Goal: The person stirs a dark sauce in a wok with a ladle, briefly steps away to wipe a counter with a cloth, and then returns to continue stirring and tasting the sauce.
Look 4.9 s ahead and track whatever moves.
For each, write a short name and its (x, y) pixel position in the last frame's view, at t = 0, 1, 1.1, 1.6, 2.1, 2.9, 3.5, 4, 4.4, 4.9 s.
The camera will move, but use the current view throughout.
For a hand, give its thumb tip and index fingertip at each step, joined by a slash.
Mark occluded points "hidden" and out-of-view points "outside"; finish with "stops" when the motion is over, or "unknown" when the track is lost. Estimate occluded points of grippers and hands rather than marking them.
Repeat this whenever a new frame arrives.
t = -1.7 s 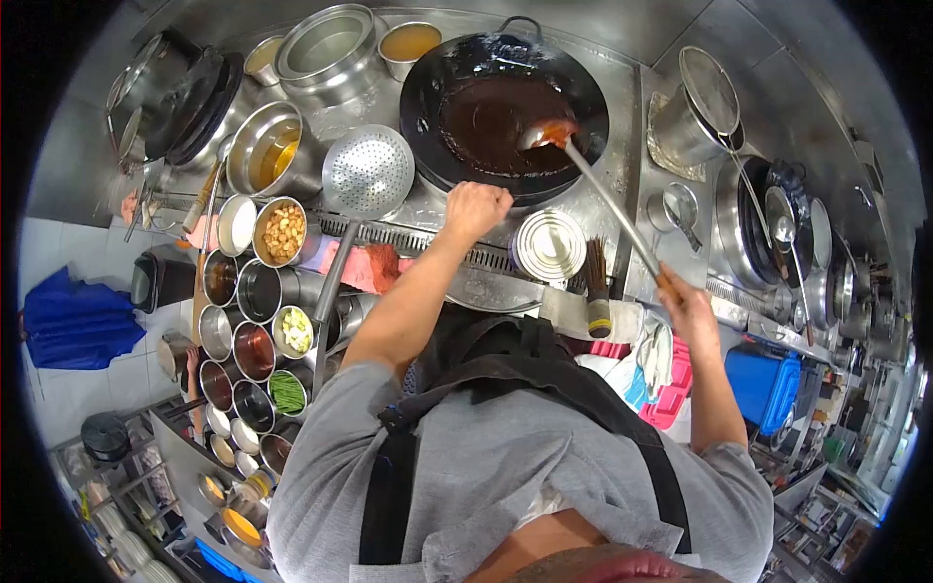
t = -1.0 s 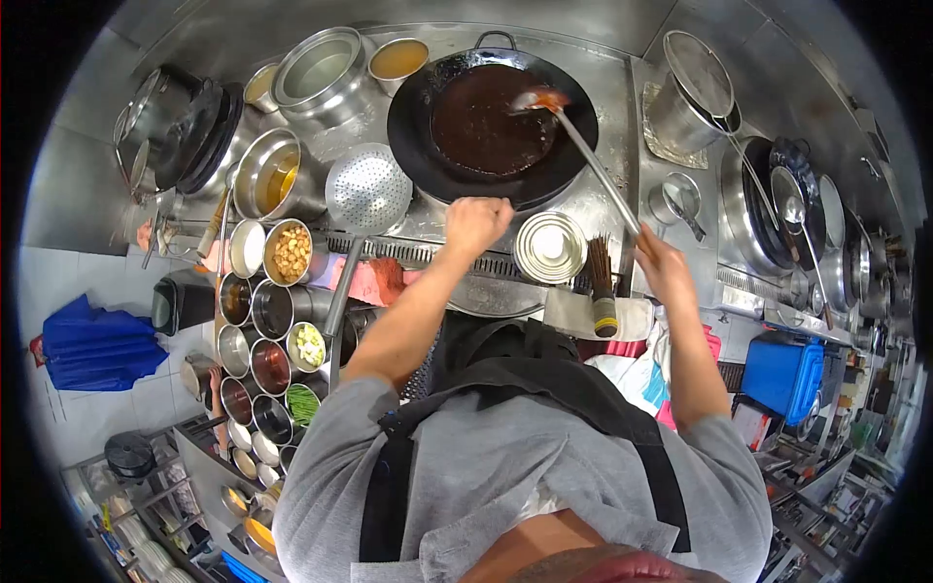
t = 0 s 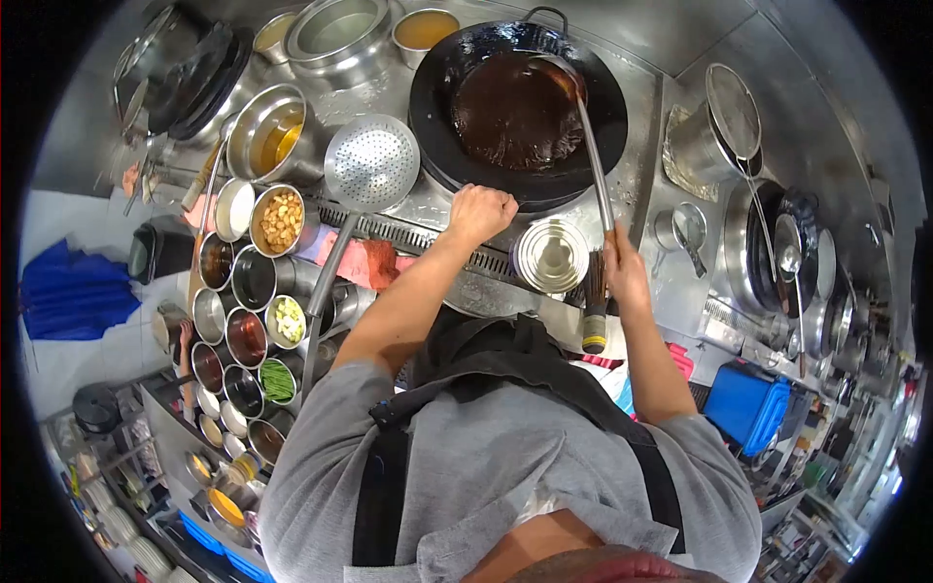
long steel ladle with wooden grip: (593, 153) (614, 156) (619, 159) (589, 188) (586, 226) (621, 185) (556, 153) (598, 208) (546, 151) (602, 204)
right hand: (605, 242)/(616, 217) (644, 315)/(657, 265) (647, 323)/(662, 272) (611, 309)/(623, 283) (638, 346)/(648, 314) (660, 293)/(668, 256) (584, 241)/(589, 213) (641, 320)/(650, 288) (578, 246)/(587, 216) (641, 315)/(649, 285)

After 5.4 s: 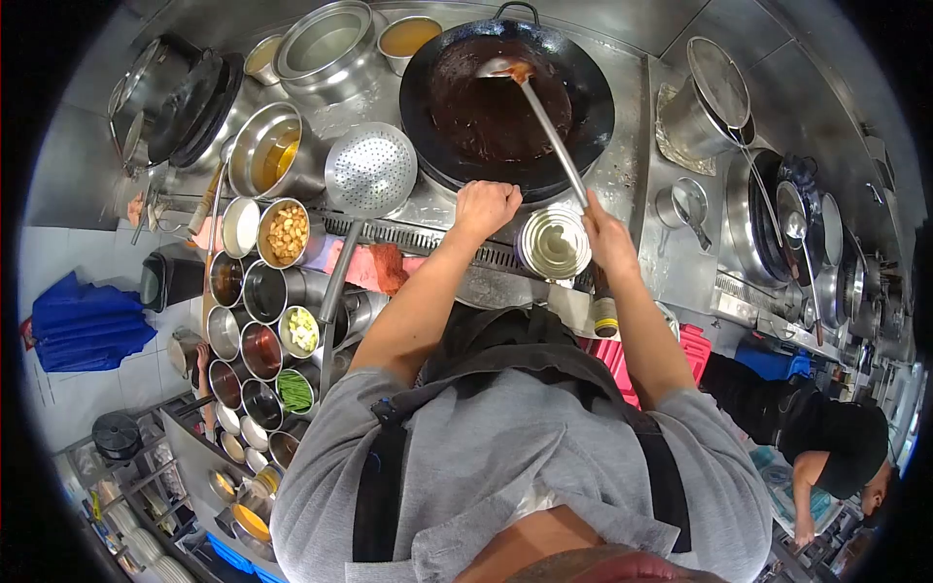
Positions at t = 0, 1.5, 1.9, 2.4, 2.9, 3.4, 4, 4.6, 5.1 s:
long steel ladle with wooden grip: (547, 125) (569, 194) (561, 128) (576, 194) (590, 142) (558, 196) (560, 169) (569, 193) (569, 193)
black wok with dark sauce: (506, 106) (506, 110) (509, 112) (502, 110) (510, 110) (508, 109) (525, 107) (541, 121) (537, 128)
right hand: (584, 216)/(588, 188) (632, 293)/(636, 263) (601, 218)/(607, 194) (636, 295)/(641, 267) (627, 233)/(635, 209) (609, 294)/(617, 263) (606, 295)/(609, 286) (571, 357)/(576, 364) (608, 370)/(608, 375)

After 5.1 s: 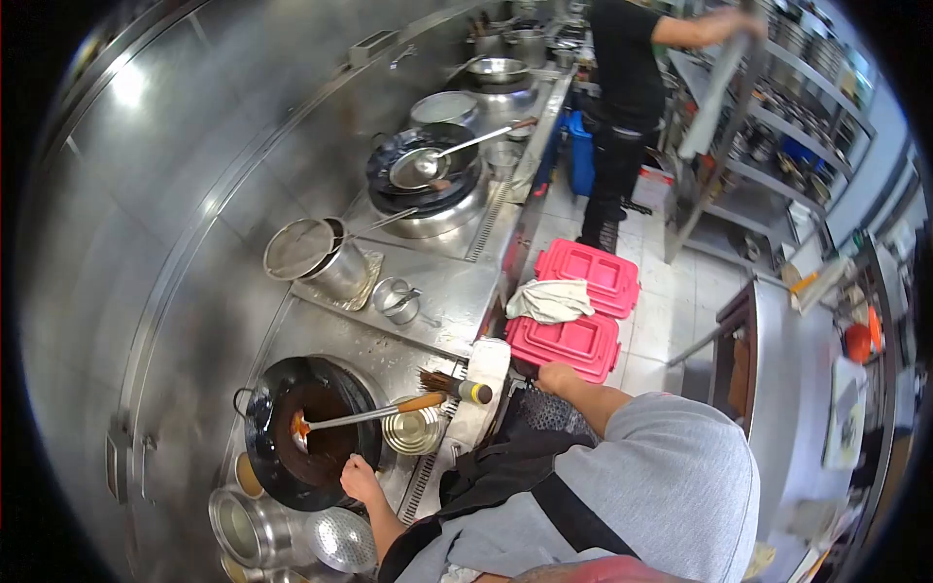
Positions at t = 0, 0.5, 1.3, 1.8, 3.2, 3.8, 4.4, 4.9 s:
left hand: (353, 450)/(358, 459) (357, 450)/(359, 455) (591, 407)/(588, 408) (578, 428)/(576, 427) (632, 439)/(626, 437) (623, 434)/(615, 431) (593, 448)/(587, 446) (543, 488)/(541, 485)
right hand: (536, 380)/(545, 377) (601, 465)/(603, 463) (720, 472)/(726, 468) (742, 475)/(754, 464) (743, 482)/(750, 470) (742, 480)/(749, 470) (722, 466)/(723, 457) (696, 463)/(696, 454)

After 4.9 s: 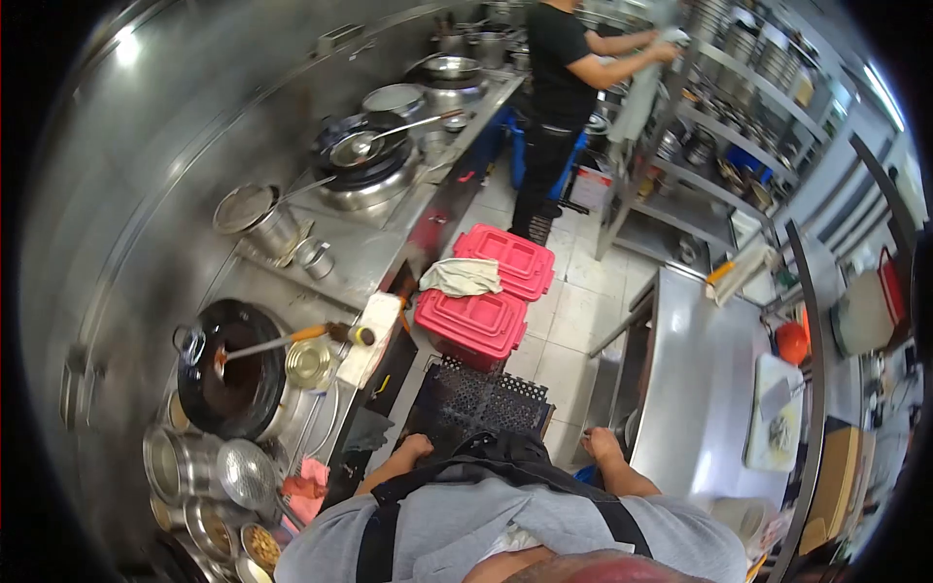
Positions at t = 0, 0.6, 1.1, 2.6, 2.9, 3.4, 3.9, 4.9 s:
long steel ladle with wooden grip: (265, 347) (265, 347) (265, 347) (265, 347) (265, 347) (265, 347) (265, 347) (254, 324)
left hand: (430, 446)/(430, 444) (384, 452)/(384, 455) (383, 449)/(382, 449) (472, 414)/(469, 410) (427, 466)/(423, 464) (403, 480)/(404, 480) (392, 507)/(394, 511) (238, 399)/(238, 398)
right hand: (582, 436)/(585, 428) (482, 435)/(487, 430) (490, 455)/(494, 451) (606, 439)/(612, 435) (611, 431)/(615, 425) (514, 382)/(517, 375) (316, 351)/(315, 348) (301, 289)/(288, 284)

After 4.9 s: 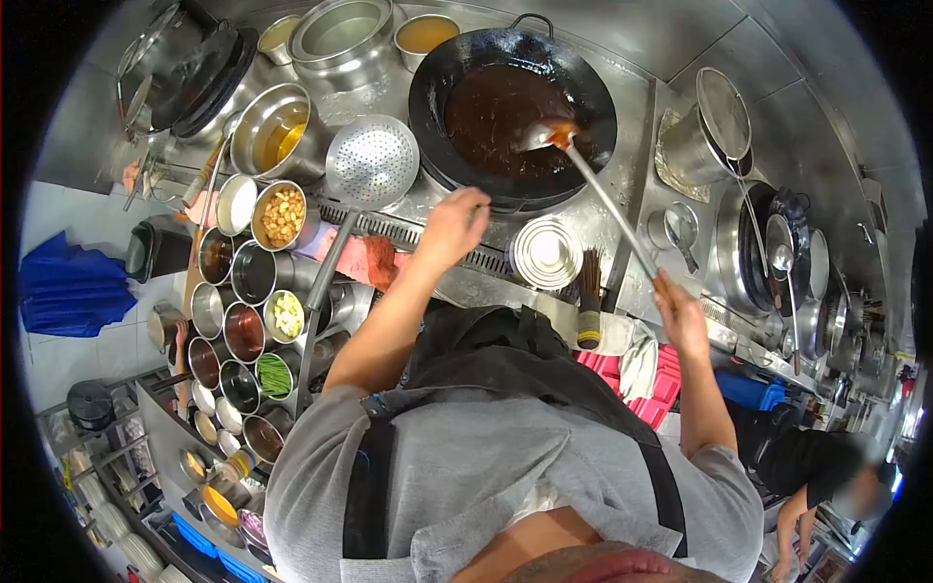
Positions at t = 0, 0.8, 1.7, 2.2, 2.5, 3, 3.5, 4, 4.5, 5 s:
long steel ladle with wooden grip: (598, 189) (578, 200) (553, 201) (592, 166) (559, 201) (584, 160) (534, 178) (604, 184) (540, 157) (582, 205)
left hand: (486, 204)/(486, 199) (520, 203)/(506, 208) stops
right hand: (656, 293)/(662, 266) (632, 314)/(640, 286) (602, 319)/(612, 293) (622, 270)/(631, 248) (609, 322)/(617, 293) (614, 259)/(623, 241) (575, 288)/(583, 262) (640, 292)/(651, 271) (570, 261)/(581, 236) (624, 327)/(637, 301)

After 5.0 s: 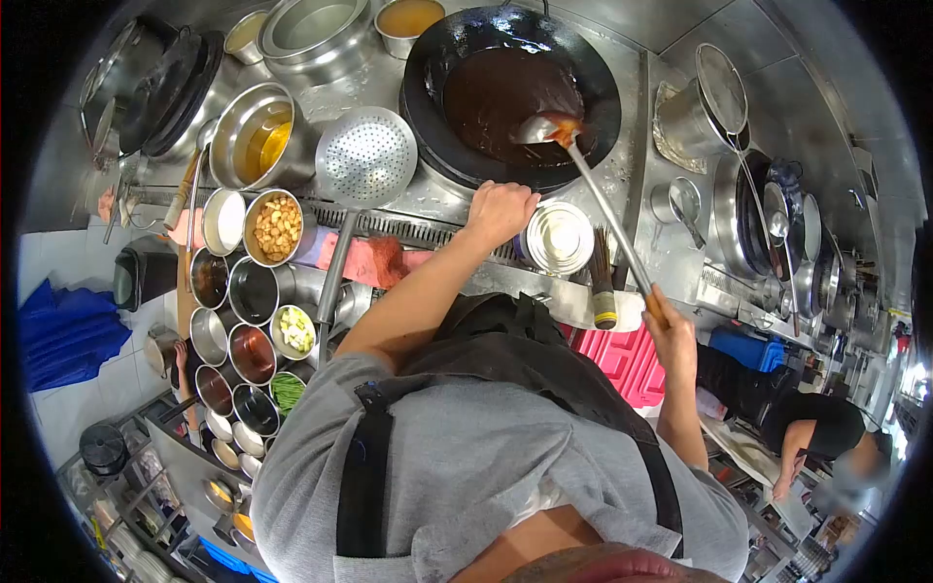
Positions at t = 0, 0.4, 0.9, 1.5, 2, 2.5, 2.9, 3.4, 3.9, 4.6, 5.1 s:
long steel ladle with wooden grip: (598, 192) (566, 139) (560, 164) (582, 156) (637, 147) (609, 156) (573, 160) (568, 170) (577, 169) (593, 196) (538, 169)
left hand: (538, 194)/(522, 199) (537, 194)/(521, 198) (537, 194)/(521, 198) (536, 195)/(521, 199) (535, 195)/(522, 198) (554, 212)/(563, 217) (592, 220)/(599, 225) (582, 207)/(592, 215) (599, 217)/(606, 220) (551, 244)/(556, 225) (520, 223)/(528, 197)
right hand: (646, 312)/(657, 285) (599, 242)/(607, 216) (576, 256)/(573, 239) (618, 286)/(626, 246) (654, 309)/(672, 264) (602, 289)/(618, 262) (579, 288)/(593, 264) (576, 295)/(586, 274) (578, 299)/(588, 276) (607, 337)/(612, 312) (568, 269)/(577, 243)

